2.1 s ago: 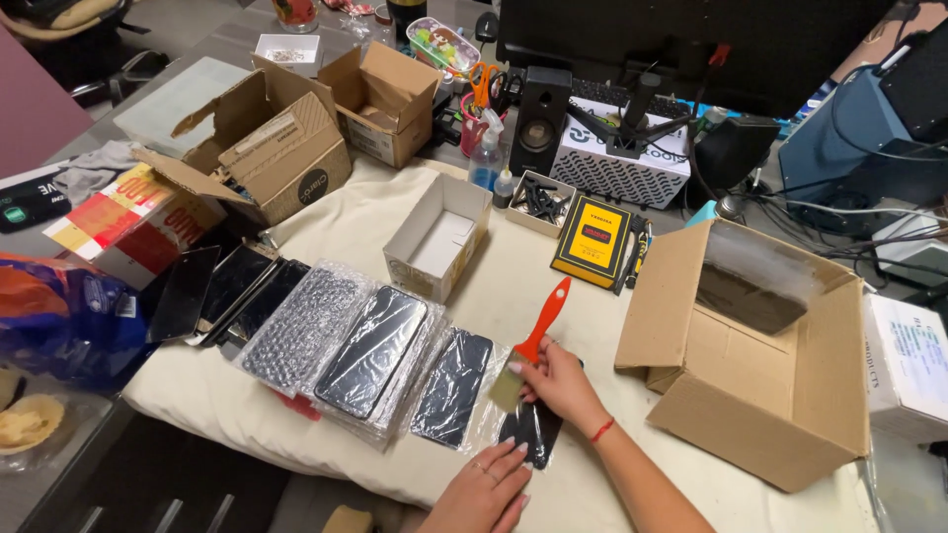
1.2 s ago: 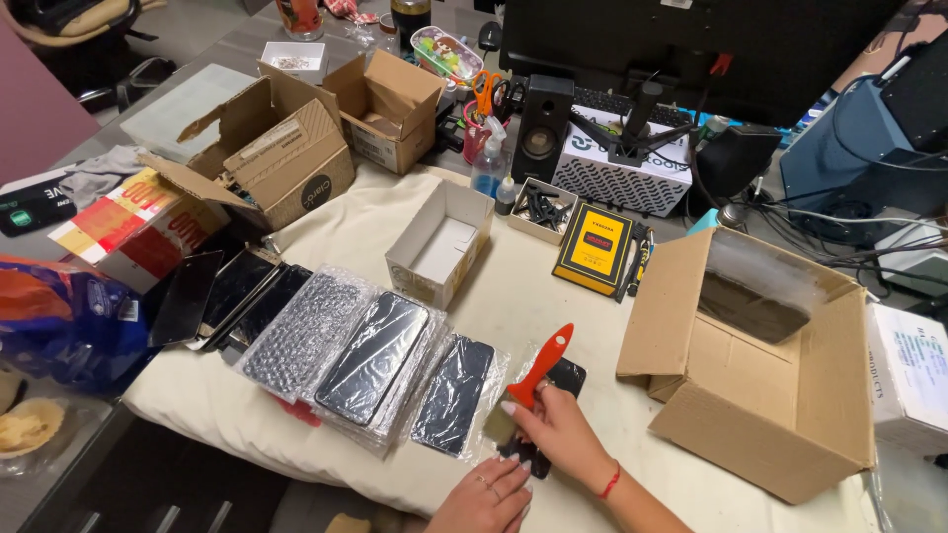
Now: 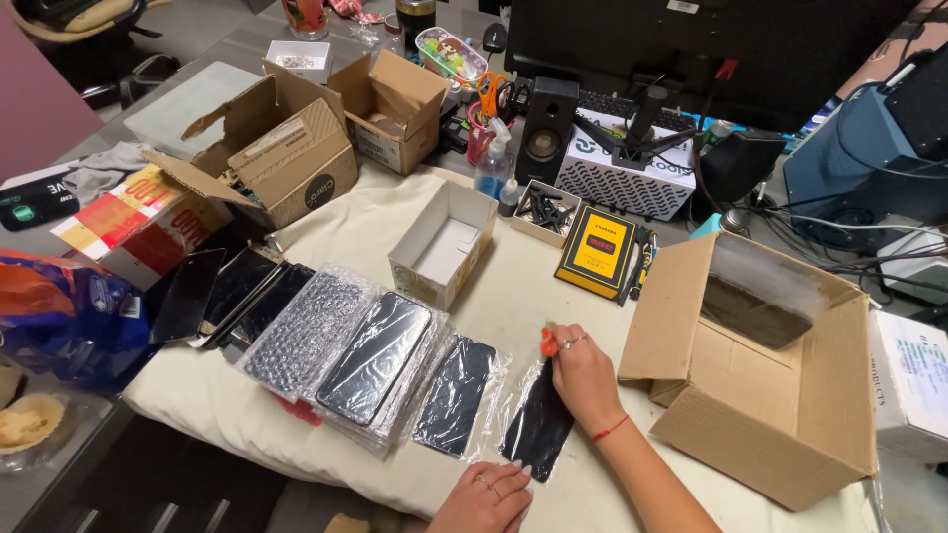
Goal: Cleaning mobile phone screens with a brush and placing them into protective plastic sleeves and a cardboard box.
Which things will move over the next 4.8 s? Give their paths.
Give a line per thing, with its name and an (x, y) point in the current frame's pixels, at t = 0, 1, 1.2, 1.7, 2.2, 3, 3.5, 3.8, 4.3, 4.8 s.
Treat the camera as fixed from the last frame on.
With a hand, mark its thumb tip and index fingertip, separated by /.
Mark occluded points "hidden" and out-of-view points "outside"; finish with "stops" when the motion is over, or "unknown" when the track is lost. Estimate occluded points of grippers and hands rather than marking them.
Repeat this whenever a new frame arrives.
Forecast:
red-handled paintbrush: (550, 342) (569, 320) (559, 332) (542, 396) (577, 364) (586, 397) (652, 380) (665, 439) (691, 453) (704, 450)
black phone screen in clear sleeve: (539, 419) (539, 419) (539, 419) (539, 419) (539, 419) (539, 419) (557, 408) (556, 413) (565, 409) (550, 395)
left hand: (528, 502)/(529, 497) (526, 502)/(530, 494) (528, 502)/(531, 494) (526, 501)/(531, 494) (527, 503)/(531, 494) (525, 496)/(527, 472) (537, 460)/(521, 424) (549, 445)/(503, 392) (524, 399)/(517, 407) (548, 442)/(558, 439)
right hand: (556, 344)/(553, 341) (553, 330)/(564, 342) (560, 335)/(563, 336) (525, 413)/(542, 428) (566, 378)/(580, 384) (567, 417)/(574, 414) (622, 382)/(626, 381) (635, 431)/(645, 417) (652, 444)/(667, 434) (665, 439)/(683, 431)

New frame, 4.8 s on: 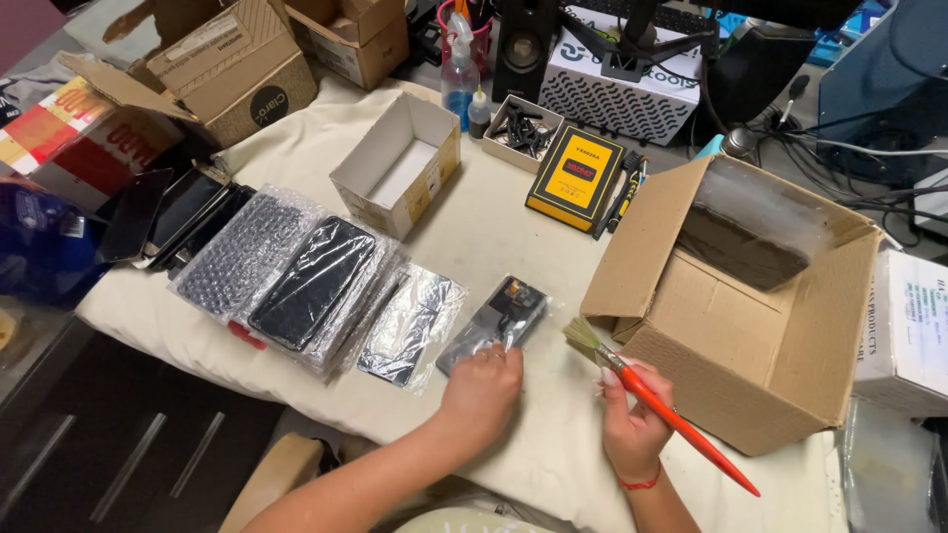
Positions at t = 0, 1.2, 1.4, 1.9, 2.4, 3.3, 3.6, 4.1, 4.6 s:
red-handled paintbrush: (641, 391) (562, 266) (547, 336) (567, 270) (521, 241) stops
black phone screen in clear sleeve: (495, 329) (489, 342) (489, 342) (489, 342) (489, 342) (482, 368) (487, 422) (680, 350) (747, 273)
left hand: (497, 376)/(505, 373) (469, 434)/(466, 403) (467, 434)/(468, 404) (463, 432)/(466, 402) (463, 432)/(466, 402) (441, 410)/(452, 386) (462, 435)/(452, 436) (612, 332)/(611, 334) (706, 263)/(724, 259)
right hand: (609, 378)/(628, 371) (537, 272)/(550, 278) (516, 348)/(517, 355) (551, 275)/(559, 268) (536, 275)/(544, 270) (506, 375)/(490, 373) (518, 409)/(502, 410) (723, 377)/(719, 371) (769, 294)/(774, 288)

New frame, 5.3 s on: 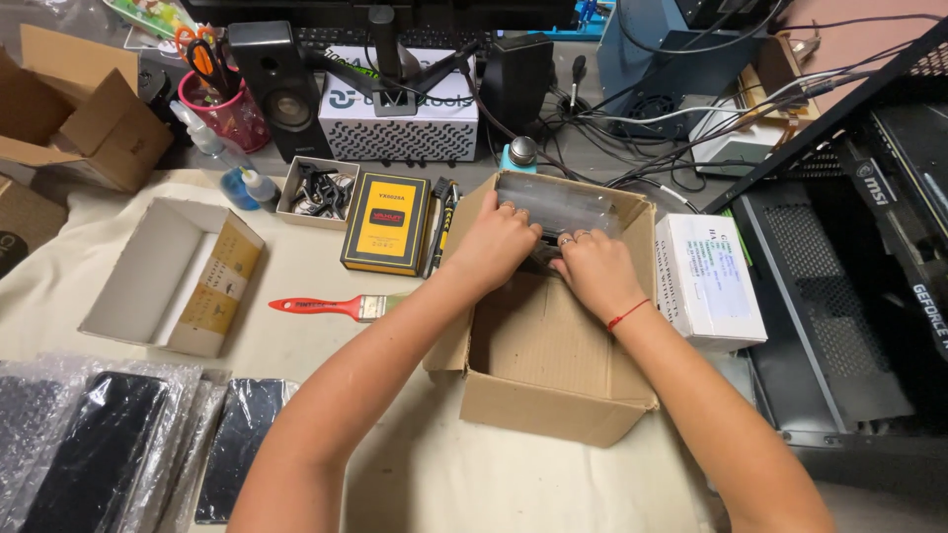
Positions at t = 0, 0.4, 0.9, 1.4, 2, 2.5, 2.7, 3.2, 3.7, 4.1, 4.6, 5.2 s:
red-handled paintbrush: (347, 308) (347, 308) (347, 308) (347, 308) (347, 308) (347, 302) (352, 308) (324, 334) (287, 476) (357, 324) (338, 463) (378, 333)
black phone screen in clear sleeve: (243, 447) (243, 447) (243, 447) (243, 447) (244, 447) (259, 470) (287, 460) (302, 409) (302, 409) (302, 409) (302, 409) (318, 402)
left hand: (518, 238)/(530, 236) (518, 234)/(529, 230) (516, 224)/(521, 219) (379, 427)/(376, 407) (266, 530)/(233, 492) outside/(269, 531) outside/(301, 518) (333, 507)/(323, 451) outside/(325, 478) outside/(334, 474) outside/(328, 478) (324, 457)/(320, 422)
right hand: (561, 266)/(568, 250) (560, 266)/(574, 241) (557, 268)/(576, 230) (557, 245)/(574, 253) (279, 421)/(281, 398) (359, 308)/(355, 295) (360, 314)/(364, 306) (321, 342)/(324, 328) (298, 487)/(283, 476) (349, 325)/(355, 318) (338, 472)/(330, 462) (366, 330)/(377, 317)

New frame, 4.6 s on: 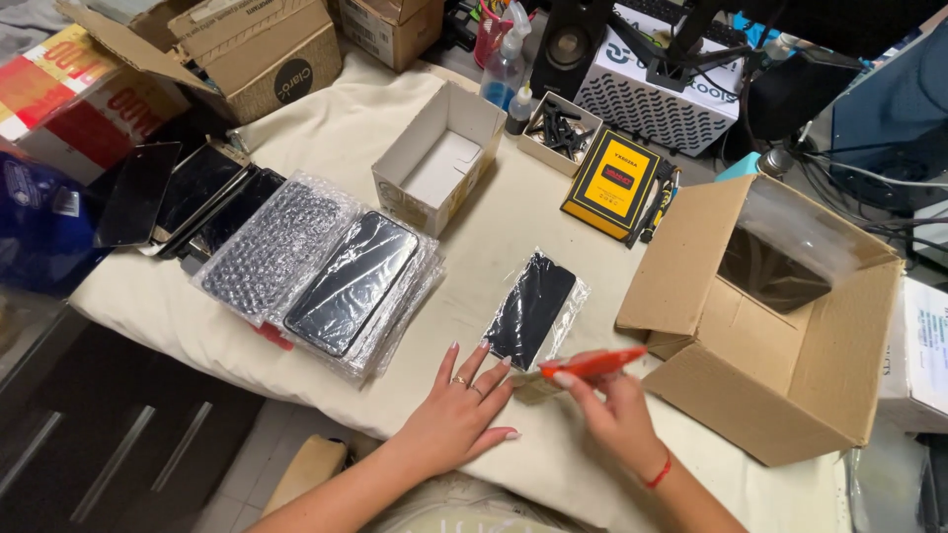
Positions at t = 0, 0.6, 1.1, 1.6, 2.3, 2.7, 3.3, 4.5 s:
red-handled paintbrush: (569, 369) (656, 269) (908, 346) outside (788, 324) (564, 336) (626, 268) (557, 286)
black phone screen in clear sleeve: (530, 311) (537, 312) (529, 315) (536, 308) (545, 338) (526, 339) stops
left hand: (518, 436)/(511, 383) (517, 363)/(517, 332) (540, 289)/(520, 270) (559, 288)/(533, 272) (508, 363)/(521, 355) (511, 422)/(510, 353) (512, 464)/(511, 403) (513, 472)/(508, 412)
right hand: (562, 377)/(546, 367) (640, 263)/(644, 256) (930, 353)/outside outside (771, 323)/(773, 314) (549, 345)/(545, 325) (607, 272)/(606, 275) (551, 277)/(559, 282)

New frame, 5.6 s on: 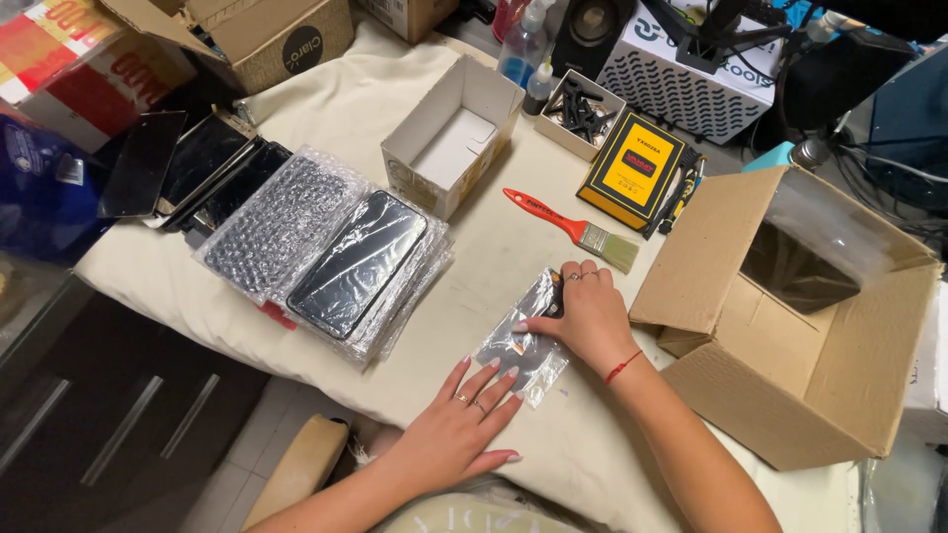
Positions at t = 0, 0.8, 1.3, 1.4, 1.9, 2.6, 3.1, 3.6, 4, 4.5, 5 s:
black phone screen in clear sleeve: (530, 335) (541, 374) (727, 275) (817, 291) (817, 285) (787, 272) (797, 273) stops
black phone screen in clear sleeve: (357, 264) (357, 264) (357, 264) (357, 264) (357, 264) (357, 264) (357, 264) (357, 264) (357, 264) (387, 258) (386, 256)
left hand: (520, 459)/(517, 399) (506, 392)/(517, 383) (621, 295)/(668, 281) (708, 281)/(748, 280) (820, 266)/(823, 270) (753, 240)/(771, 248) (776, 228)/(809, 223) (797, 323)/(759, 326) (436, 309)/(426, 284) (393, 311)/(350, 256) (403, 303)/(353, 251)
right hand: (514, 330)/(563, 287) (551, 352)/(573, 331) (539, 406)/(542, 400) (545, 393)/(539, 388) (557, 379)/(557, 383) (558, 377)/(555, 383) (559, 374)/(571, 392) (566, 380)/(552, 364) (562, 370)/(559, 379) (567, 377)/(562, 383) (568, 375)/(563, 382)

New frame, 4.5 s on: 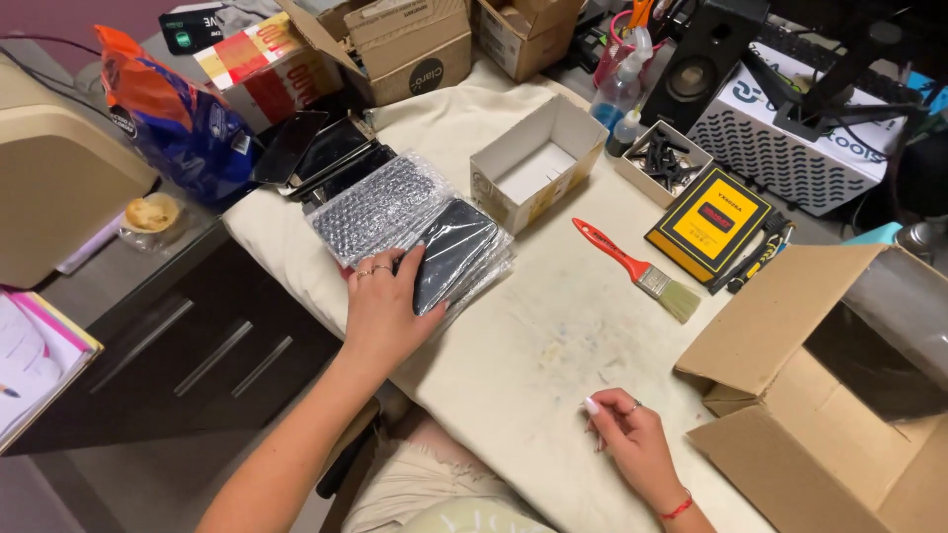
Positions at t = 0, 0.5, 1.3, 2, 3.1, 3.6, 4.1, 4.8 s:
red-handled paintbrush: (635, 268) (635, 268) (635, 268) (635, 269) (668, 253) (588, 366) (675, 282) (626, 329)
black phone screen in clear sleeve: (447, 256) (447, 254) (590, 336) (575, 340) (566, 340) stops
left hand: (442, 303)/(418, 248) (452, 298)/(421, 244) (591, 383)/(574, 311) (543, 432)/(548, 396) (528, 437)/(538, 406) (523, 428)/(536, 383) (526, 428)/(538, 396) (530, 437)/(540, 394)
right hand: (593, 408)/(587, 414) (594, 407)/(588, 413) (629, 388)/(620, 399) (650, 288)/(645, 264) (640, 262)/(662, 271) (564, 380)/(594, 384) (647, 287)/(663, 286) (608, 345)/(620, 341)

